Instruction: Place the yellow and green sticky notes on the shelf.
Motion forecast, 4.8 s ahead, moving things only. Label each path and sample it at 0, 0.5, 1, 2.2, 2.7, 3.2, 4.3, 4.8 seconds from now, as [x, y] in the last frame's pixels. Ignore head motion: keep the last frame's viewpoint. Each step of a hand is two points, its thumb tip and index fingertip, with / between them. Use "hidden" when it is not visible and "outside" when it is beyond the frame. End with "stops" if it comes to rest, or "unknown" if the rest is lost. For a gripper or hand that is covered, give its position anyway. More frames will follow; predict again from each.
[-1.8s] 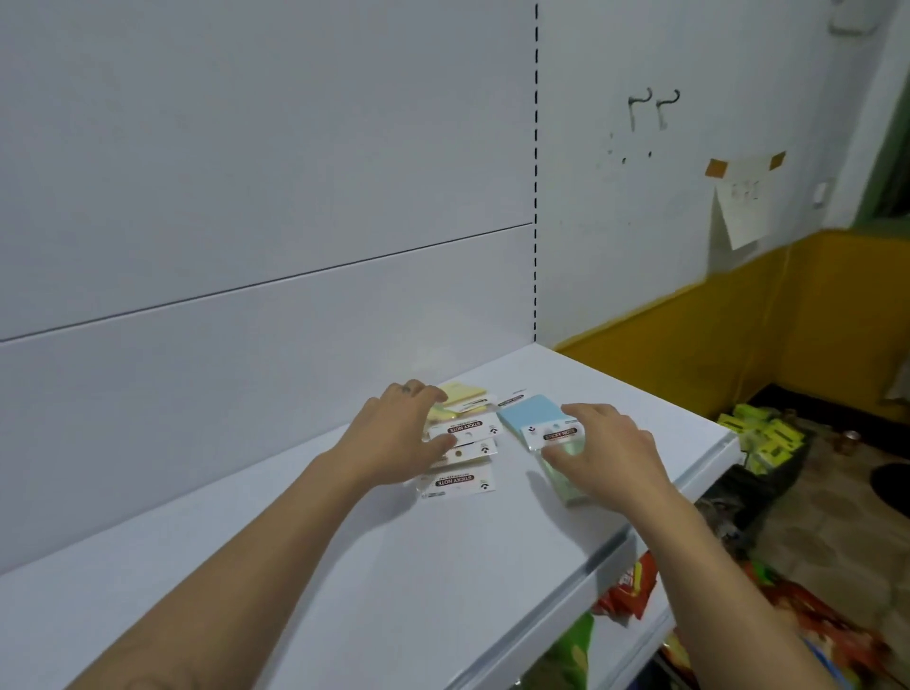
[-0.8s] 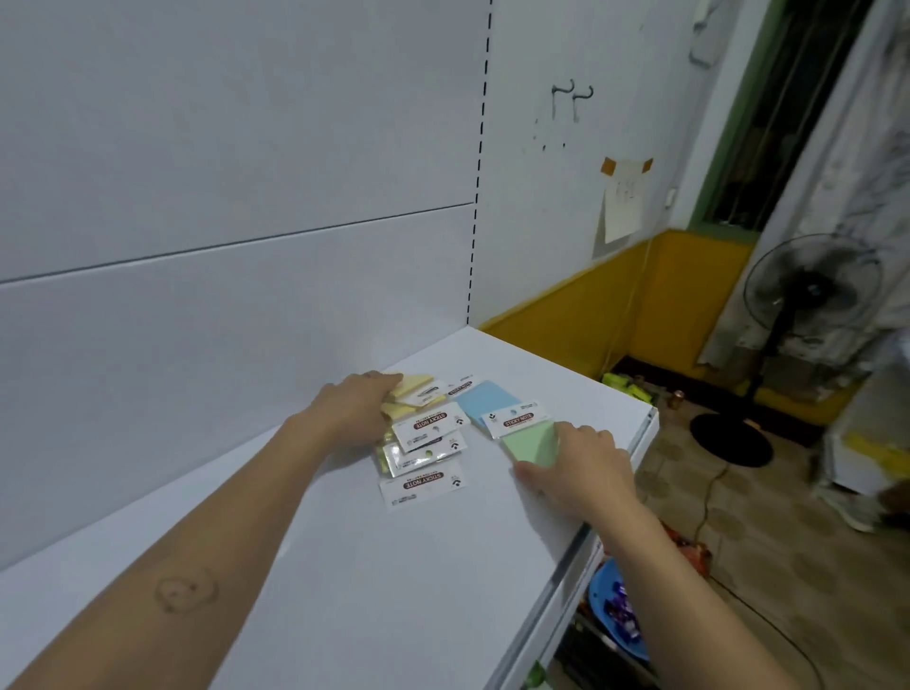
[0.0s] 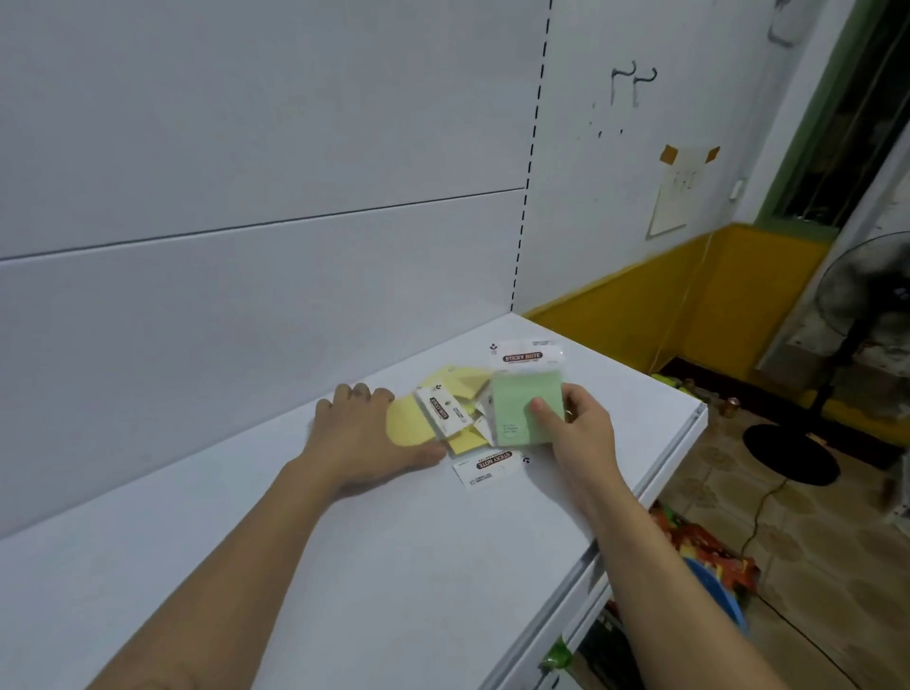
green sticky note pack: [526, 396] [494, 410] [501, 407] [177, 392] outside hidden hidden hidden
yellow sticky note pack: [422, 417] [410, 403] [404, 399] outside hidden hidden hidden hidden
left hand: [445, 451]/[390, 398] [418, 408]/[388, 384] [398, 415]/[391, 404] outside unknown
right hand: [537, 398]/[536, 392] [500, 419]/[507, 414] [510, 421]/[511, 409] [216, 408]/[225, 400] outside unknown

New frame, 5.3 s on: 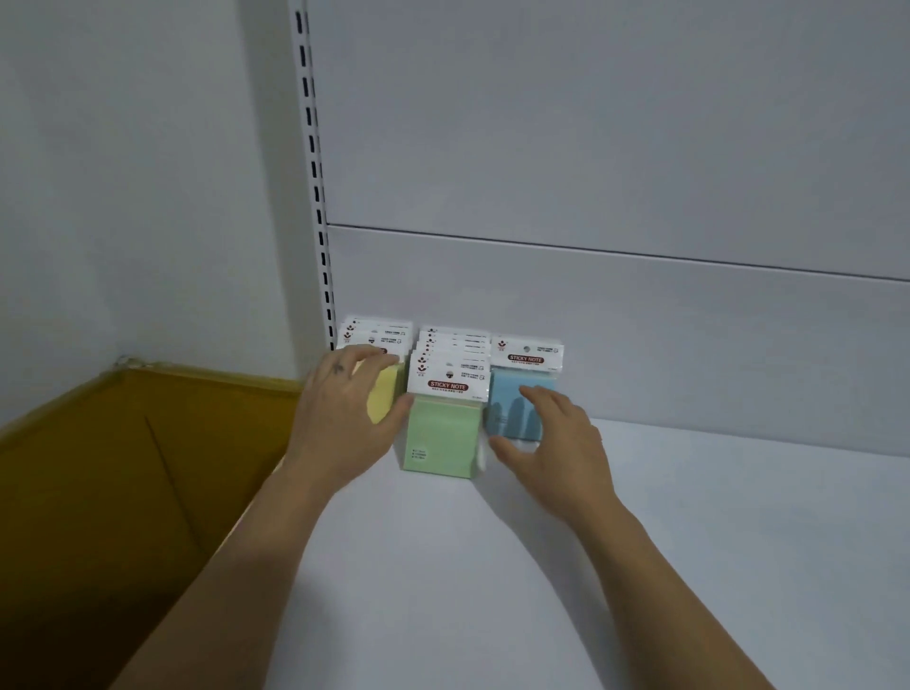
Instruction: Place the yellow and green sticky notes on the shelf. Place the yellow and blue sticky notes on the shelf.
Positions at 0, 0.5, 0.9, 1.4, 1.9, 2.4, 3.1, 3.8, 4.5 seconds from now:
left hand: [408, 393]/[392, 362] [572, 427]/[556, 370] [742, 456]/[728, 390] outside outside outside outside outside outside
right hand: [493, 432]/[523, 380] [617, 428]/[653, 366] [798, 460]/[850, 397] outside outside outside outside outside outside

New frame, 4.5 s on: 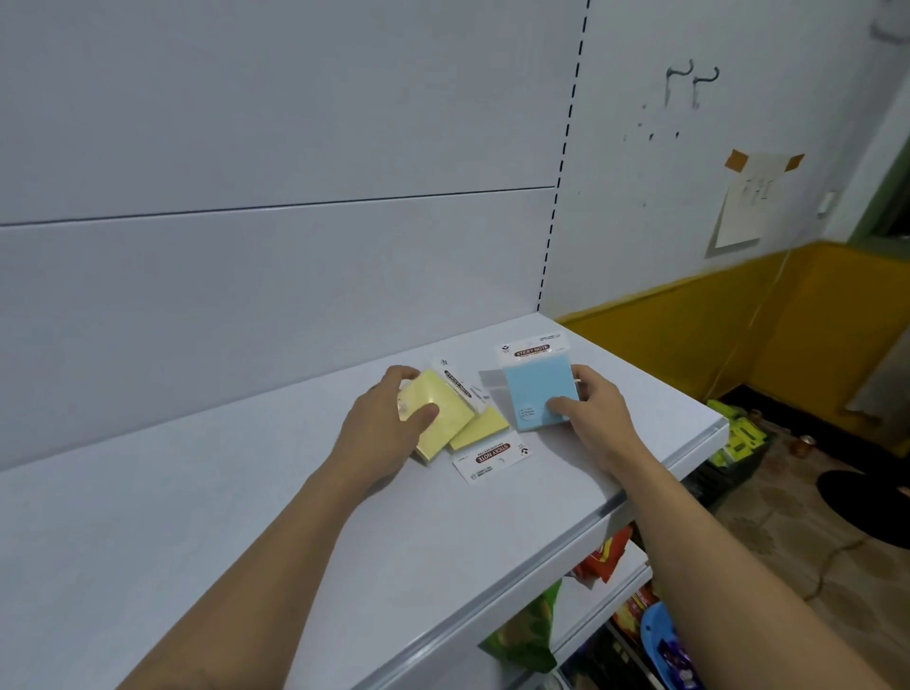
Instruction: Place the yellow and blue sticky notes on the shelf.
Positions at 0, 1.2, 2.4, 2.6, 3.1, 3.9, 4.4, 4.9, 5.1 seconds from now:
blue sticky note pack: [539, 383] [494, 326] outside outside outside outside outside outside outside
yellow sticky note pack: [439, 407] [376, 345] outside hidden hidden outside outside hidden hidden
left hand: [433, 404]/[419, 372] [362, 363]/[352, 348] outside outside unknown
right hand: [552, 402]/[551, 377] [501, 346]/[508, 338] outside outside outside outside outside outside outside

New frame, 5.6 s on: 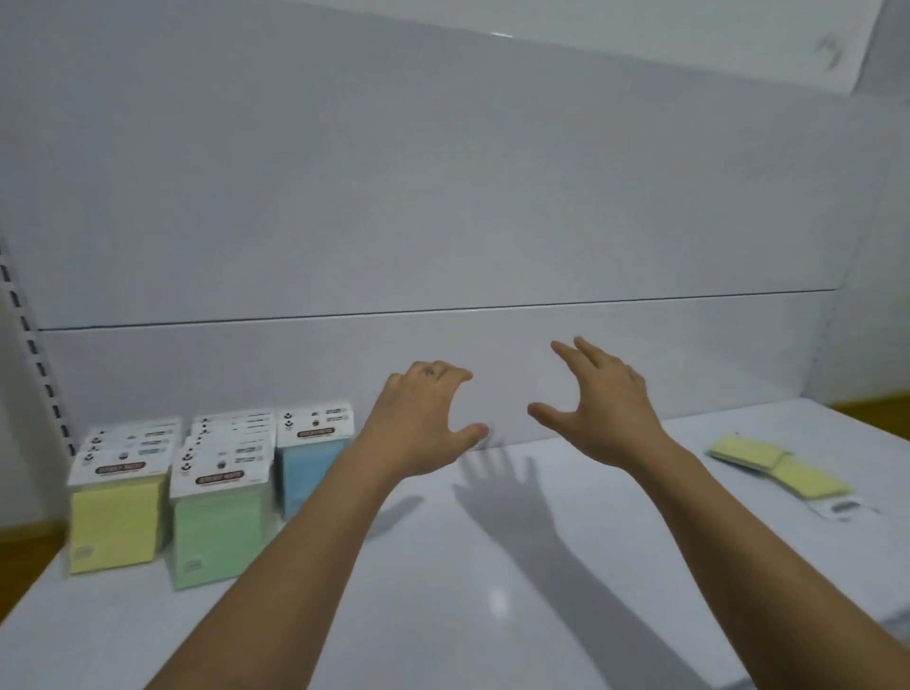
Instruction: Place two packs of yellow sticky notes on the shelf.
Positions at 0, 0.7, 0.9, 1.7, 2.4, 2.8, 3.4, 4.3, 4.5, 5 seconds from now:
yellow sticky note pack: [748, 452] [748, 452] [748, 452] [745, 453] [732, 458] [740, 445] [725, 441] [590, 417] [510, 422] [255, 478]
yellow sticky note pack: [815, 485] [815, 485] [815, 485] [803, 485] [799, 471] [806, 474] [810, 447] [684, 403] [613, 401] [403, 438]
left hand: [488, 416]/[472, 362] [750, 470]/[737, 422] [776, 473]/[768, 422] [771, 476]/[714, 424] [737, 463]/[723, 440] [740, 455]/[727, 431] [720, 460]/[711, 447] [580, 447]/[571, 437] [500, 458]/[492, 445] [246, 523]/[231, 510]
right hand: [529, 400]/[555, 335] [839, 470]/[861, 439] [854, 479]/[876, 460] [832, 512]/[805, 464] [784, 476]/[826, 465] [797, 475]/[830, 475] [816, 463]/[827, 450] [692, 423]/[691, 410] [620, 420]/[621, 408] [415, 460]/[424, 443]

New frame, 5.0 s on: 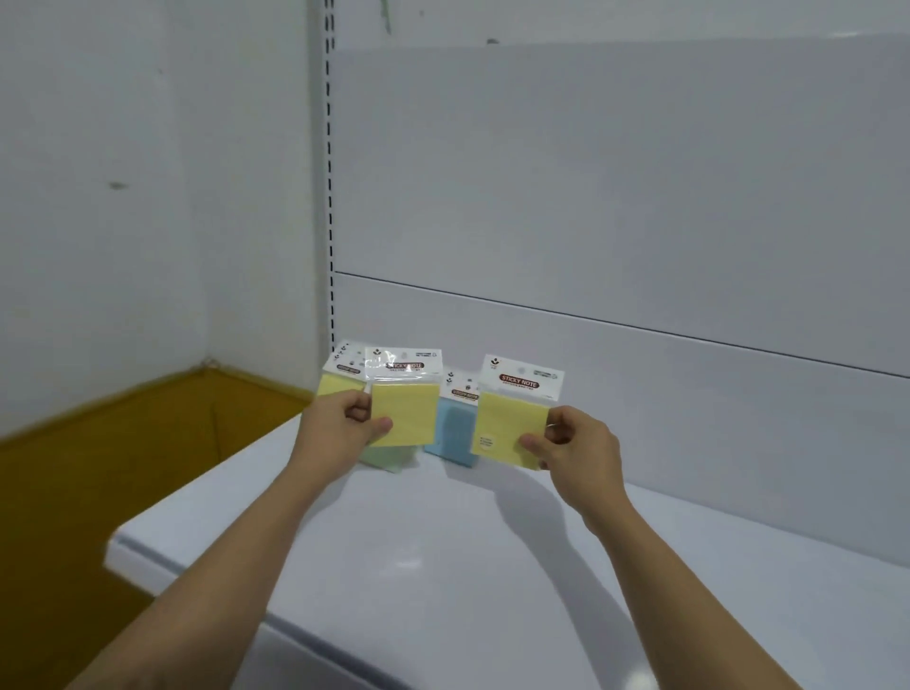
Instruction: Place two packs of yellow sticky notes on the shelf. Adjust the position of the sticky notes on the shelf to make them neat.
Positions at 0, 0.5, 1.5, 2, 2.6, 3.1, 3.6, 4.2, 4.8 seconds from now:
yellow sticky note pack: [404, 400] [306, 398] [331, 398] [315, 377] hidden hidden hidden hidden hidden
yellow sticky note pack: [513, 415] [373, 404] [355, 405] [355, 401] [329, 402] [331, 402] [314, 397] stops
left hand: [389, 428]/[384, 414] [292, 416]/[295, 409] [314, 395]/[309, 383] [346, 414]/[342, 393] [317, 402]/[313, 396] [317, 404]/[311, 396] [391, 399]/[390, 373] [417, 454]/[429, 407] [298, 445]/[303, 398]
right hand: [523, 443]/[533, 430] [387, 429]/[395, 422] [367, 426]/[371, 415] [366, 426]/[371, 412] [374, 437]/[378, 416] [396, 428]/[416, 402] [441, 431]/[485, 384] [452, 458]/[510, 398] [311, 467]/[371, 402]

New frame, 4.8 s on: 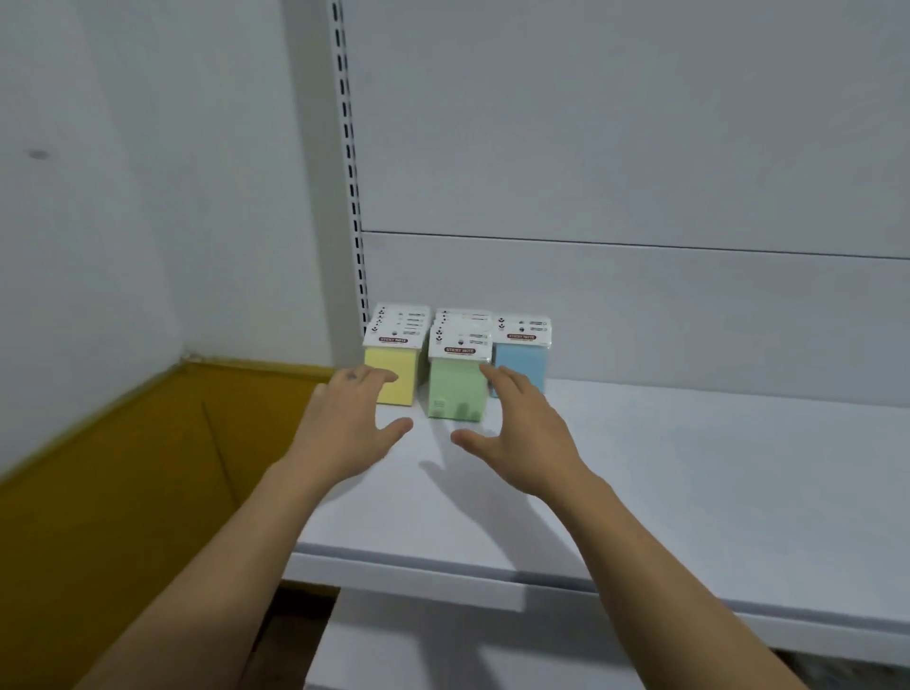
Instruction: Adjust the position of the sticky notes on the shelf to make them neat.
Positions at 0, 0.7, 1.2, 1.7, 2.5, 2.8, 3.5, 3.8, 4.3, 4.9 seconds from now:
left hand: [412, 413]/[396, 367] [383, 394]/[381, 345] [385, 383]/[384, 350] [385, 375]/[380, 352] [392, 346]/[371, 343] [394, 343]/[382, 351] [391, 347]/[378, 347] [393, 347]/[381, 350] [454, 390]/[433, 355] [453, 396]/[434, 357]
right hand: [451, 428]/[483, 356] [394, 395]/[424, 341] [404, 374]/[413, 331] [400, 362]/[409, 319] [466, 356]/[482, 327] [463, 366]/[479, 337] [462, 373]/[480, 339] [467, 378]/[493, 337] [466, 403]/[490, 364] [478, 395]/[486, 377]

